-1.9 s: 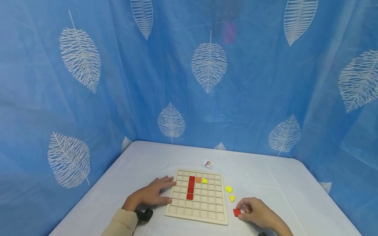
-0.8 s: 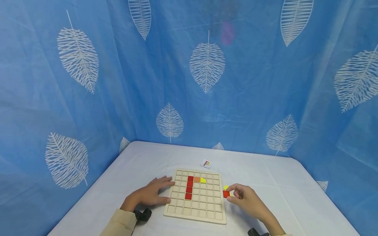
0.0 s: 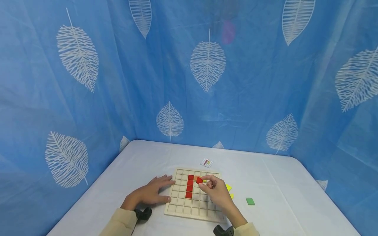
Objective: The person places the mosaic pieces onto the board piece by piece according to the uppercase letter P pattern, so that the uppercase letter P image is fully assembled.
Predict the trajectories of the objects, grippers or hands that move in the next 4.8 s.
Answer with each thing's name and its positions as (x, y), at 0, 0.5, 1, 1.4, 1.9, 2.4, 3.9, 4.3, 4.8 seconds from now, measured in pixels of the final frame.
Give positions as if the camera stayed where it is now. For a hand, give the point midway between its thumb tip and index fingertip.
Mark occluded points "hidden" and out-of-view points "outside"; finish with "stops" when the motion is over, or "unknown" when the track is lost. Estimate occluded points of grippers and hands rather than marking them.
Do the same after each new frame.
red square tile: (199, 180) (193, 188) (190, 194) (189, 198) (188, 201) stops
right hand: (200, 182) (194, 189) (190, 196) (189, 201) (188, 203) (188, 204) (191, 193) (206, 176) (224, 167)

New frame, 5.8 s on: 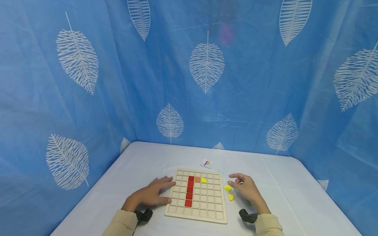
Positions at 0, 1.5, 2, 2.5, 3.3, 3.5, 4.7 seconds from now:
yellow square tile: (228, 188) (228, 187) (228, 184) (224, 178) (214, 169) (210, 169) (204, 183)
right hand: (231, 180) (229, 189) (229, 186) (225, 179) (215, 170) (212, 170) (205, 184)

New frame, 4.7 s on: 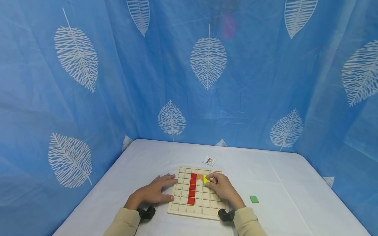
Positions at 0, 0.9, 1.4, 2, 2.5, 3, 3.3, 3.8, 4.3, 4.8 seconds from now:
right hand: (207, 182) (207, 183) (206, 183) (209, 175) (220, 170) (230, 178) (234, 186) (234, 195) stops

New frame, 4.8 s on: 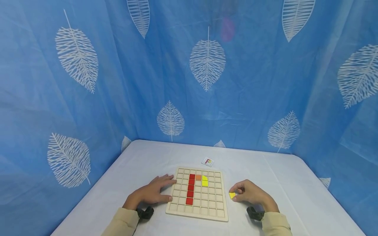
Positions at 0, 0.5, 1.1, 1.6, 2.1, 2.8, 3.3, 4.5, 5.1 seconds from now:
yellow quarter-circle tile: (232, 195) (231, 195) (232, 191) (224, 181) (213, 179) (206, 183) (205, 188) stops
right hand: (233, 197) (232, 197) (233, 192) (225, 182) (213, 180) (206, 186) (205, 190) stops

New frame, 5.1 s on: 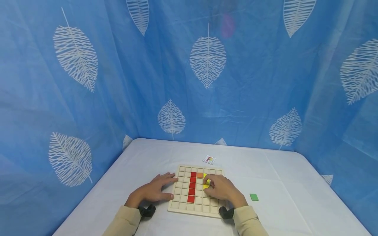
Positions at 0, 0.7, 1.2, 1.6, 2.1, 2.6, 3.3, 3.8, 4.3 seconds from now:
right hand: (206, 189) (209, 184) (223, 175) (242, 169) (251, 179) (253, 191) (254, 199) (254, 200) (252, 198)

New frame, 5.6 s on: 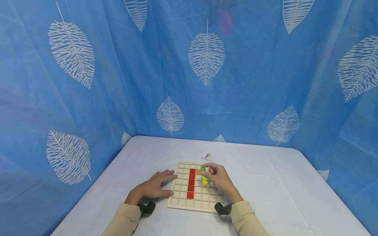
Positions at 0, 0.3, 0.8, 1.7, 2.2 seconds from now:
green square tile: (203, 169) (199, 174) (199, 179) (199, 183) (198, 183)
right hand: (203, 171) (199, 175) (198, 180) (197, 185) (197, 185)

